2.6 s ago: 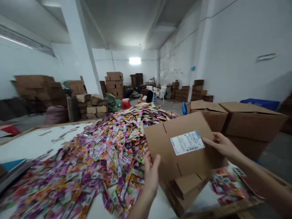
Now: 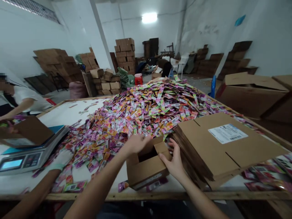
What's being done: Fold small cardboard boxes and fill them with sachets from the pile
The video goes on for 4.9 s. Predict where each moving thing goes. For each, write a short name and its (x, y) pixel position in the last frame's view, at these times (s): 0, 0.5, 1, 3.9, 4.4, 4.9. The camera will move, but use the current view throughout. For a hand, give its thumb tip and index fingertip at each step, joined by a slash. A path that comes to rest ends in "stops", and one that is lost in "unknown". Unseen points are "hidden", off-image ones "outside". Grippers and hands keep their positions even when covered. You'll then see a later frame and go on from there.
small brown cardboard box with white label: (147, 164) (148, 168) (150, 169) hidden hidden (115, 140)
left hand: (151, 139)/(147, 147) (162, 165)/(154, 145) (156, 157)/(149, 151) unknown
right hand: (162, 152)/(170, 140) (160, 165)/(155, 156) (154, 180)/(157, 168) unknown

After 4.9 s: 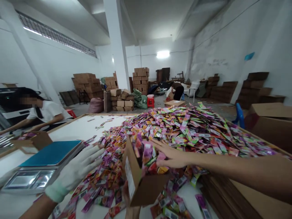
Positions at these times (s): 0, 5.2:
small brown cardboard box with white label: (267, 195) outside
left hand: (96, 161)/(102, 151) (177, 186)/(168, 189)
right hand: (157, 165)/(150, 142) (200, 214)/(201, 191)

